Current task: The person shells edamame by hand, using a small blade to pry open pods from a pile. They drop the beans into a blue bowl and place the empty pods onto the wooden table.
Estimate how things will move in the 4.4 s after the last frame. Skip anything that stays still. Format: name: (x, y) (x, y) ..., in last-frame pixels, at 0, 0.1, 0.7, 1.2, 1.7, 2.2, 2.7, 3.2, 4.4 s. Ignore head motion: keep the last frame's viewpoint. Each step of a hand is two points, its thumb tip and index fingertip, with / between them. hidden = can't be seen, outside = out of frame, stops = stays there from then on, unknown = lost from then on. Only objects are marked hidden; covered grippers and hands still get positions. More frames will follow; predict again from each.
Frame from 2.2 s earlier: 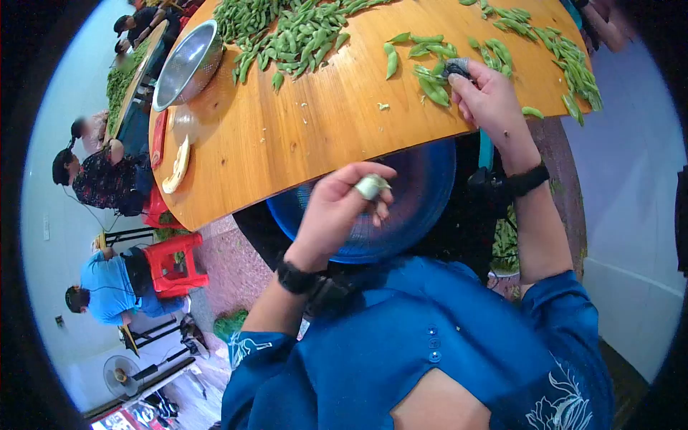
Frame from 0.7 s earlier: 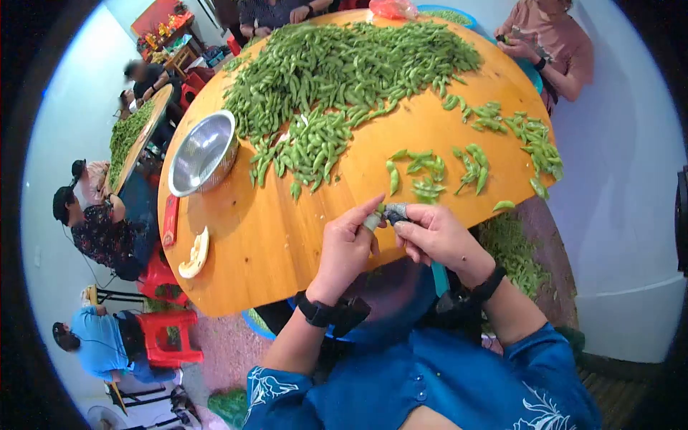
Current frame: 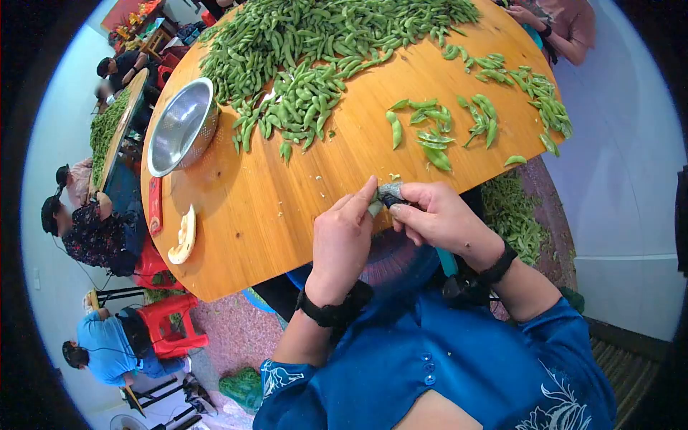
small blade with teal handle: (424, 228) (422, 228) (421, 233) (404, 219) (474, 130) (444, 162) (424, 210) (428, 209) (408, 213)
green edamame pod: (377, 198) (375, 198) (369, 198) (365, 205) (459, 125) hidden hidden hidden hidden
green edamame pod: hidden hidden hidden hidden hidden (325, 145) (377, 172) (380, 174) (350, 174)
left hand: (367, 212)/(373, 181) (367, 211)/(373, 180) (369, 204)/(368, 185) (359, 206)/(370, 196) (341, 158)/(338, 150) (318, 146)/(317, 129) (377, 192)/(374, 167) (379, 195)/(374, 164) (343, 180)/(349, 167)
right hand: (394, 212)/(396, 223) (393, 212)/(393, 223) (389, 209)/(375, 205) (394, 219)/(380, 207) (475, 136)/(473, 129) (438, 163)/(428, 149) (395, 189)/(389, 198) (397, 186)/(392, 193) (375, 179)/(366, 182)

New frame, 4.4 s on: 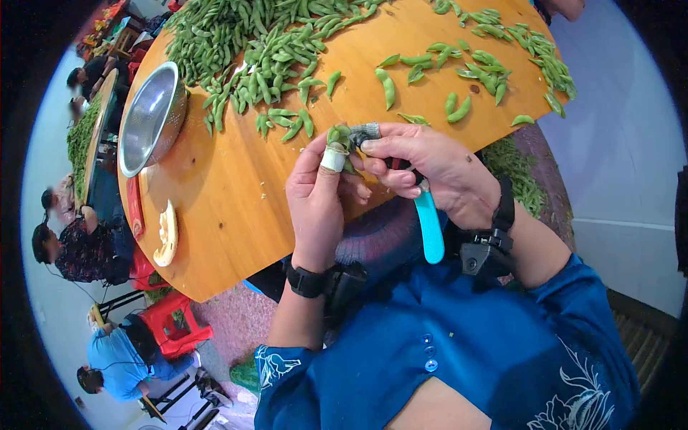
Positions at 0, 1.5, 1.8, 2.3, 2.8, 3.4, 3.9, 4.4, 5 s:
small blade with teal handle: (414, 185) (415, 153) (405, 157) (412, 183) (480, 103) (401, 171) (443, 167) (429, 178) (429, 184)
green edamame pod: (341, 142) (360, 136) (357, 141) (383, 183) (446, 93) (430, 106) stops
green edamame pod: (332, 84) (332, 84) (332, 84) (332, 84) (332, 84) (335, 77) (375, 131) (371, 142) (374, 145)
left hand: (331, 151)/(337, 134) (335, 155)/(341, 129) (358, 158)/(372, 148) (373, 202)/(391, 175) (387, 237)/(385, 224) (331, 78)/(321, 75) (363, 147)/(372, 119) (366, 156)/(368, 121) (367, 148)/(370, 130)
right hand: (371, 146)/(361, 151) (380, 132)/(390, 138) (382, 156)/(393, 152) (390, 195)/(392, 187) (463, 102)/(456, 85) (402, 181)/(394, 169) (405, 146)/(403, 159) (388, 153)/(380, 158) (387, 154)/(374, 157)

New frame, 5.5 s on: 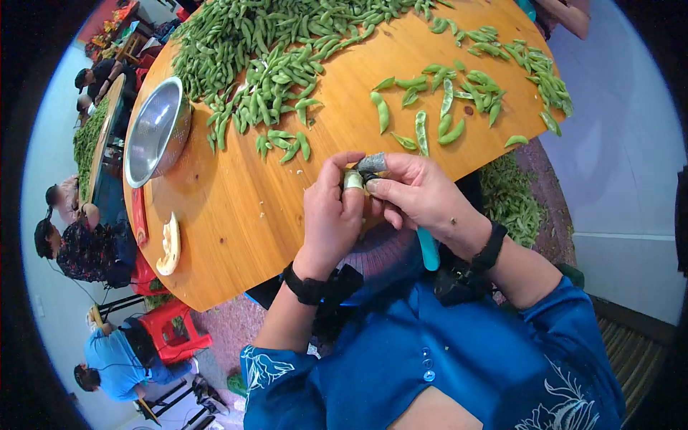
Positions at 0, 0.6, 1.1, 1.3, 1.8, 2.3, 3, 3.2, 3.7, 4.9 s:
small blade with teal handle: (413, 215) (415, 208) (397, 208) (403, 204) (390, 188) (445, 133) (406, 205) (399, 214) (387, 223) (407, 213)
green edamame pod: (357, 174) (358, 164) (334, 165) (340, 161) (347, 165) (424, 140) (421, 135) stops
green edamame pod: hidden hidden hidden hidden hidden hidden (344, 167) (344, 174) (335, 177) (345, 168)
left hand: (350, 185)/(358, 159) (357, 174)/(360, 155) (322, 167)/(345, 155) (334, 163)/(349, 148) (341, 178)/(344, 155) (302, 145)/(292, 141) (343, 186)/(342, 147) (341, 194)/(339, 156) (337, 190)/(335, 161) (345, 188)/(348, 157)
right hand: (369, 184)/(356, 181) (380, 176)/(365, 172) (361, 175)/(349, 177) (364, 173)/(351, 172) (370, 178)/(357, 163) (432, 129)/(421, 121) (364, 179)/(366, 194) (364, 187)/(366, 202) (352, 186)/(345, 192) (373, 181)/(357, 179)

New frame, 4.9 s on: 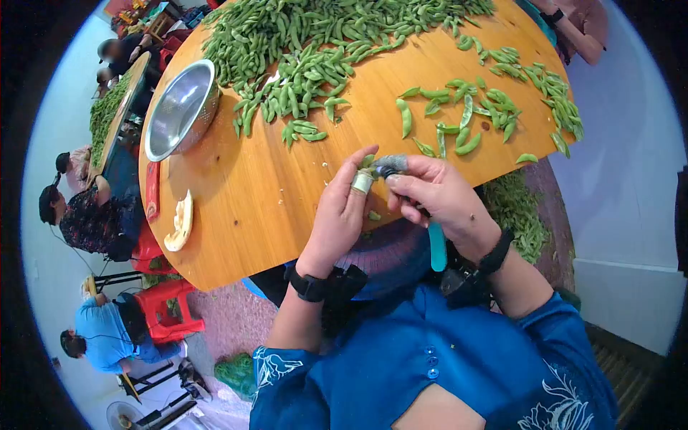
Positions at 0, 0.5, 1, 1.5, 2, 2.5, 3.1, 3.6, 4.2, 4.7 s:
small blade with teal handle: (423, 212) (430, 165) (421, 183) (460, 163) (458, 168) (454, 169) (454, 166) (455, 172) (426, 196) (426, 212)
pale fruit peel: (182, 223) (182, 223) (182, 223) (182, 223) (182, 223) (179, 224) (164, 211) stops
green edamame pod: (369, 164) (386, 163) (386, 180) (426, 155) (426, 157) (423, 158) (422, 161) (419, 163) hidden hidden
green edamame pod: hidden hidden hidden hidden hidden hidden hidden (239, 120) (362, 160) (372, 171)
left hand: (367, 183)/(371, 155) (370, 174)/(371, 141) (382, 190)/(387, 185) (365, 259)/(373, 245) (368, 199)/(370, 184) (215, 221)/(213, 214) (225, 145)/(219, 145) (248, 127)/(239, 127) (362, 184)/(357, 148) (374, 189)/(368, 159)
right hand: (395, 178)/(380, 176) (394, 164)/(403, 163) (394, 183)/(401, 185) (435, 155)/(436, 156) (437, 164)/(437, 163) (429, 162)/(437, 167) (429, 160)/(433, 163) (431, 156)/(415, 142) (389, 179)/(390, 192) (391, 183)/(376, 182)

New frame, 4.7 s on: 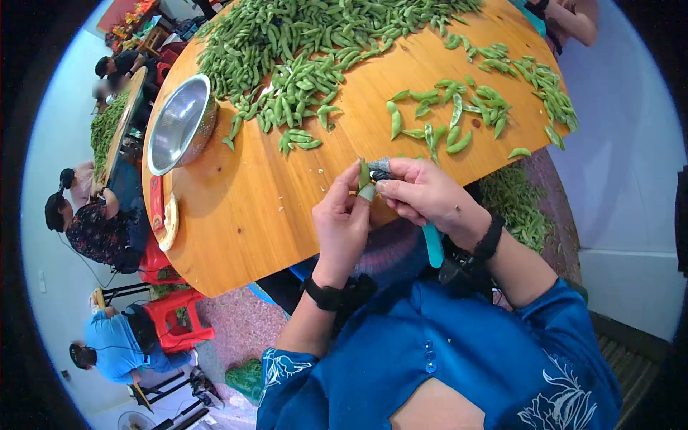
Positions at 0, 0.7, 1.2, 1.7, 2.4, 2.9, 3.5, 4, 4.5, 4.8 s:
small blade with teal handle: (417, 212) (410, 197) (396, 183) (409, 196) (412, 196) (392, 183) (411, 189) (455, 167) (466, 167) (436, 179)
green edamame pod: (364, 175) (359, 165) (351, 169) (353, 171) (355, 172) (338, 162) (361, 153) (411, 137) (419, 136) (386, 155)
left hand: (367, 192)/(360, 164) (348, 177)/(358, 158) (351, 169)/(357, 156) (358, 182)/(346, 145) (350, 177)/(353, 146) (335, 167)/(343, 153) (342, 186)/(353, 168) (384, 243)/(395, 226) (306, 154)/(310, 141) (322, 160)/(323, 150)
right hand: (381, 186)/(368, 186) (374, 175)/(363, 177) (384, 183)/(384, 182) (372, 183)/(382, 197) (373, 175)/(374, 188) (367, 179)/(351, 168) (379, 157)/(367, 149) (431, 134)/(423, 130) (448, 136)/(436, 130) (412, 158)/(396, 146)

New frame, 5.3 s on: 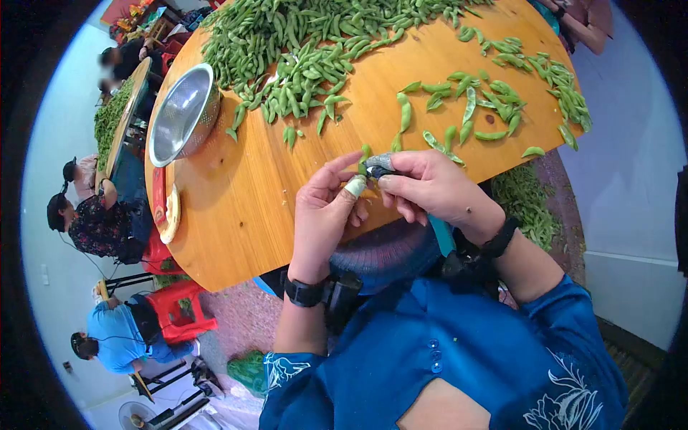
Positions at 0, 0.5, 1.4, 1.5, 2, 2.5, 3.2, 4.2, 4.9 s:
small blade with teal handle: (421, 202) (419, 211) (420, 206) (426, 192) (391, 181) (415, 201) (440, 159) (436, 220) (436, 220)
green edamame pod: (363, 172) (358, 178) (340, 175) (343, 177) (353, 183) (381, 210) (422, 161) (434, 143) (434, 143)
green edamame pod: hidden hidden hidden hidden hidden (344, 177) (354, 182) (376, 184) (379, 190)
left hand: (358, 180)/(358, 158) (349, 187)/(358, 165) (323, 170)/(330, 156) (325, 168)/(334, 154) (340, 172)/(345, 161) (368, 213)/(377, 207) (344, 194)/(346, 185) (372, 199)/(373, 174) (383, 207)/(381, 180)
right hand: (384, 179)/(381, 192) (380, 185)/(374, 193) (391, 174)/(378, 172) (396, 168)/(385, 162) (365, 183)/(375, 183) (385, 205)/(390, 205) (428, 157)/(427, 149) (398, 197)/(393, 206) (395, 201)/(383, 199)

